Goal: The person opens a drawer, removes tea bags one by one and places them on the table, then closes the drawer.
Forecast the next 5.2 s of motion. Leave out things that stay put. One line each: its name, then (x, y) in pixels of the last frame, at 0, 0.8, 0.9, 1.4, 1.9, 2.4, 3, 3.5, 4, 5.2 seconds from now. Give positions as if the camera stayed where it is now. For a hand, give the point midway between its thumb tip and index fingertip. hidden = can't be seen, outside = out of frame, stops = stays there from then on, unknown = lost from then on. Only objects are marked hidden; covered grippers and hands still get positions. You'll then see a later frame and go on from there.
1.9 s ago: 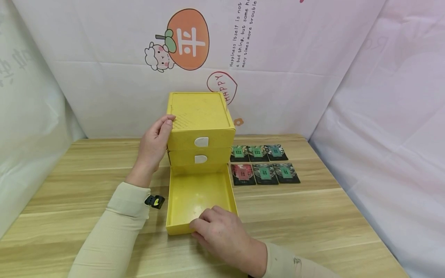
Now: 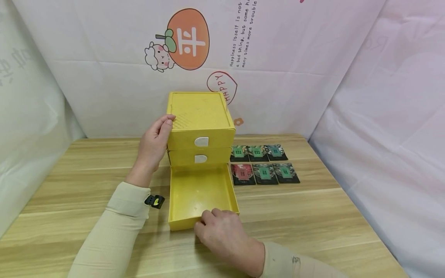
yellow plastic drawer: (202, 195) (202, 194) (202, 194) (202, 193) (202, 191) (202, 189) (202, 187) (201, 186) stops
right hand: (209, 226) (209, 225) (209, 224) (210, 222) (212, 219) (212, 216) (213, 213) (212, 211) (211, 209) (210, 205)

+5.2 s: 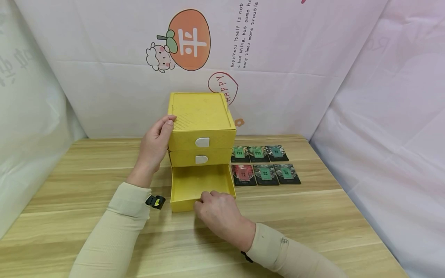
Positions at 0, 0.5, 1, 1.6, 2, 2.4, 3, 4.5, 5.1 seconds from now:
yellow plastic drawer: (202, 183) (202, 182) (202, 181) (201, 180) (201, 180) (201, 179) (200, 178) (197, 175) (195, 175)
right hand: (211, 205) (212, 204) (213, 204) (212, 202) (212, 202) (211, 200) (210, 199) (208, 189) (209, 184)

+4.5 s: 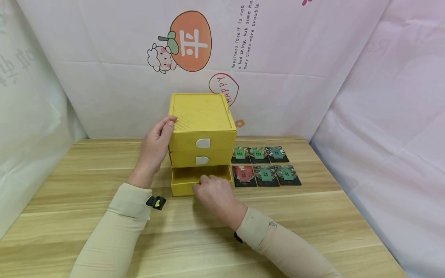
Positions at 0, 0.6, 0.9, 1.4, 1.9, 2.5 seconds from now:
right hand: (209, 189) (209, 184) (208, 182) (207, 178) (208, 176) (207, 174)

